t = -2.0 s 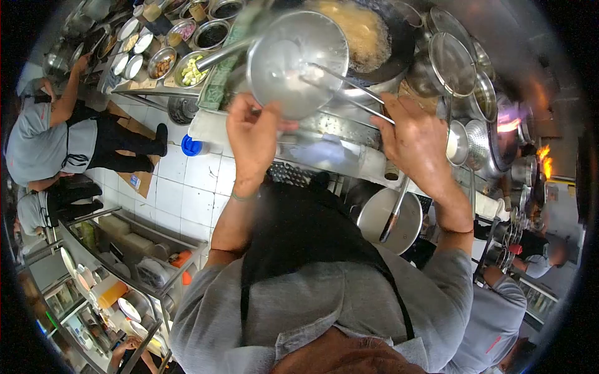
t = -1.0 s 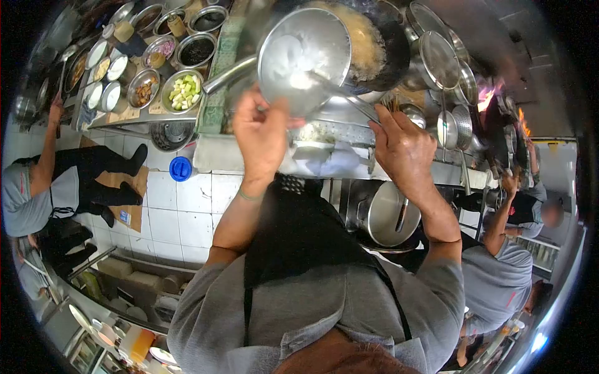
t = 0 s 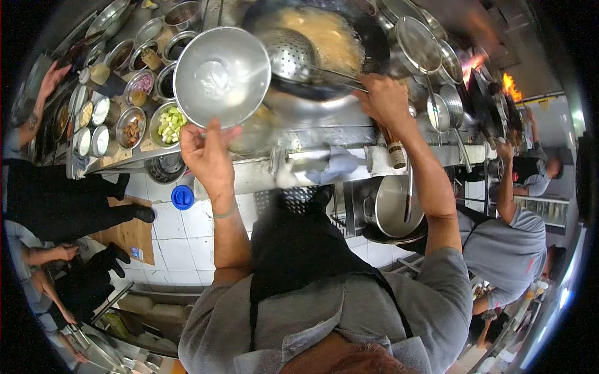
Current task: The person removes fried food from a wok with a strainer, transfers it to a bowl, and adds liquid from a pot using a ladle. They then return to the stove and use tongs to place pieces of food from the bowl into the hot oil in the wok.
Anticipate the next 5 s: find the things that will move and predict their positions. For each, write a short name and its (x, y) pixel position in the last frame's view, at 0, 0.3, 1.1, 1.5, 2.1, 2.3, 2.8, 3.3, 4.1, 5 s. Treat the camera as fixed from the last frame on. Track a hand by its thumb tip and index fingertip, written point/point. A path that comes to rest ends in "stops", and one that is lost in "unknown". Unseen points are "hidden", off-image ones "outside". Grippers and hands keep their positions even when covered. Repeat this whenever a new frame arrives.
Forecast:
shallow steel mixing bowl: (222, 78) (194, 88) (220, 83) (294, 72) (403, 189) (406, 248) (415, 333) (428, 337) stops
metal tongs: (339, 79) (340, 74) (350, 74) (386, 66) (434, 217) (429, 281) (408, 351) (403, 354) (440, 282) hidden
left hand: (213, 120)/(209, 126) (197, 129)/(193, 136) (208, 129)/(205, 135) (246, 119)/(239, 123) (351, 169)/(343, 165) (382, 225)/(380, 220) (410, 321)/(411, 318) (404, 338)/(402, 337) (419, 321)/(444, 304) (408, 245)/(416, 239)
right hand: (357, 92)/(362, 84) (366, 85)/(370, 79) (373, 86)/(375, 77) (396, 91)/(403, 88) (426, 234)/(421, 227) (419, 293)/(416, 288) (402, 355)/(400, 354) (395, 357)/(394, 357) (414, 303)/(418, 301) (377, 230)/(378, 221)

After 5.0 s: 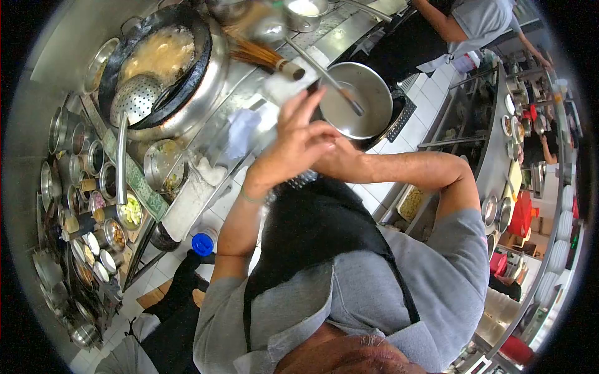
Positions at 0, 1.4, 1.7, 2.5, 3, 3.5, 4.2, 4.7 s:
mesh strainer with green-trimmed handle: outside outside outside outside outside outside (129, 45) (116, 35)
left hand: (328, 147)/(333, 134) (242, 190)/(246, 193) (246, 231)/(237, 227) (249, 215)/(245, 220) (248, 218)/(246, 218) (273, 239)/(273, 240) (238, 213)/(236, 213) (262, 221)/(261, 221)
right hand: (313, 153)/(306, 143) (332, 139)/(337, 134) (337, 136)/(339, 136) (329, 74)/(322, 67) outside/(267, 5) outside (208, 38)/(200, 37) (223, 49)/(207, 42)

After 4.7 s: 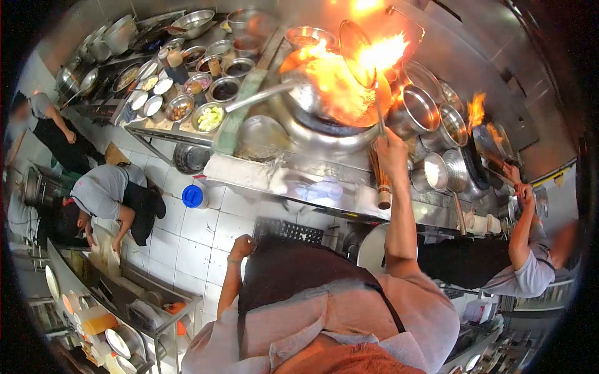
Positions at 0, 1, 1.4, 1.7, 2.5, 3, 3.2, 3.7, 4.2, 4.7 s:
perforated steel skimmer: (304, 90) (304, 90) (304, 90) (304, 90) (306, 91) (309, 95) (311, 97) (314, 97) (319, 73) (308, 69)
mesh strainer with green-trimmed handle: (358, 53) (335, 64) (340, 66) (354, 66) (364, 86) (359, 84) (339, 69) (350, 86) (339, 85) (326, 90)
left hand: (254, 242)/(252, 241) (255, 230)/(253, 228) (258, 228)/(255, 227) (256, 219)/(254, 217) (244, 110)/(247, 96) (252, 116)/(254, 102) (254, 120)/(255, 105) (257, 118)/(257, 103) (269, 100)/(264, 102) (258, 113)/(253, 115)
right hand: (383, 144)/(382, 130) (370, 124)/(367, 118) (374, 128)/(371, 119) (384, 132)/(381, 118) (379, 170)/(380, 157) (373, 168)/(374, 155) (373, 152)/(370, 139) (371, 168)/(371, 157) (375, 153)/(373, 154) (376, 146)/(375, 145)

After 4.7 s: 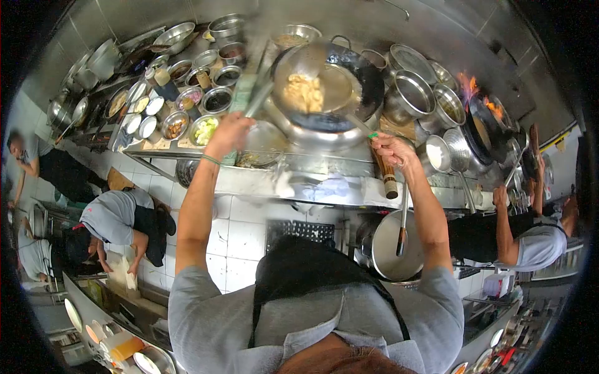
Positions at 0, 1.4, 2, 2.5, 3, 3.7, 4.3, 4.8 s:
perforated steel skimmer: (298, 69) (270, 131) (260, 117) (257, 124) (262, 142) stops
mesh strainer with green-trimmed handle: (318, 89) (323, 88) (289, 75) (279, 64) (423, 91) stops
left hand: (253, 121)/(249, 124) (266, 208)/(270, 205) (254, 181)/(258, 180) (246, 196)/(253, 192) (243, 205)/(261, 206) (262, 283)/(261, 285) (245, 269)/(244, 268) (245, 194)/(254, 200)
right hand: (376, 138)/(375, 137) (372, 143)/(372, 142) (353, 140)/(347, 136) (350, 155)/(347, 142) (435, 133)/(433, 135) (345, 243)/(343, 241) (353, 242)/(355, 239) (358, 249)/(367, 246)

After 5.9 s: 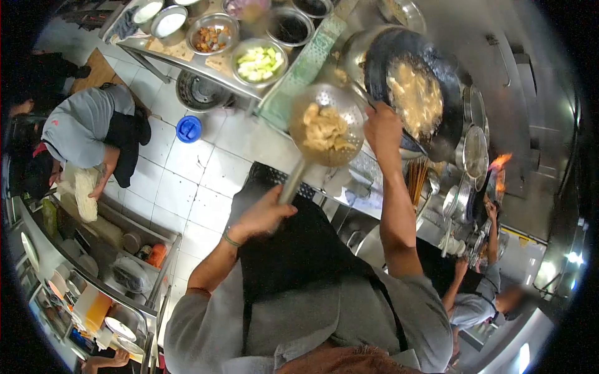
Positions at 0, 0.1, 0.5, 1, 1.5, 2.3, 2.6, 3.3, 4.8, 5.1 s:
metal tongs: (363, 96) (375, 113) (396, 165) (400, 259) (355, 238) hidden hidden hidden hidden hidden
perforated steel skimmer: (327, 125) (326, 124) (330, 122) (332, 124) (332, 129) (332, 129) (326, 125) (334, 125) (352, 335) outside
left hand: (294, 210)/(290, 193) (291, 207)/(289, 188) (284, 203)/(283, 193) (272, 190)/(275, 191) (247, 252)/(241, 247) (254, 232)/(251, 218) (279, 221)/(279, 210) (295, 196)/(292, 196) (322, 347)/(323, 343) (328, 370)/(329, 368)
right hand: (371, 112)/(374, 112) (380, 128)/(385, 127) (406, 195)/(411, 190) (405, 273)/(408, 270) (348, 246)/(348, 246) (391, 235)/(402, 231) (404, 235)/(416, 233) (335, 271)/(338, 267) outside outside

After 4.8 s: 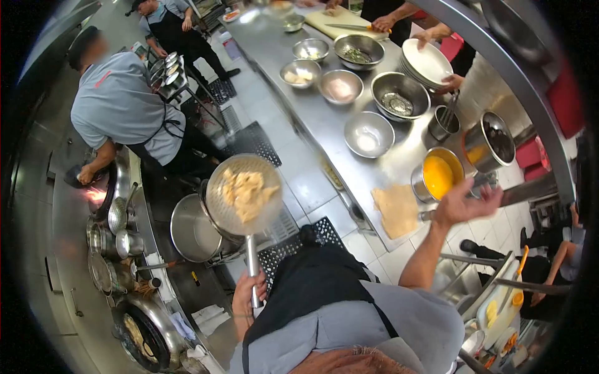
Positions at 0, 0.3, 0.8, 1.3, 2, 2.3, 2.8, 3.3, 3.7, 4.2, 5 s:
perforated steel skimmer: (244, 194) (302, 118) (389, 68) (315, 83) (154, 299) (157, 355) outside (190, 371) stops
mesh strainer with green-trimmed handle: (99, 272) (99, 272) (99, 272) (99, 272) (99, 272) (99, 272) (99, 272) (99, 272) (99, 272) (105, 314) (108, 335)
left hand: (262, 277)/(261, 271) (287, 210)/(287, 204) (378, 126)/(373, 123) (307, 169)/(302, 165) (224, 347)/(219, 343) (215, 373)/(212, 371) outside outside outside/(249, 369) outside/(280, 373) (297, 359)/(297, 358)
right hand: (468, 175)/(498, 187) (484, 185)/(495, 198) (484, 189)/(492, 196) (481, 188)/(493, 198) outside outside outside (133, 338)/(133, 336) (118, 288)/(121, 291) (125, 308)/(126, 309) (118, 319)/(118, 319)

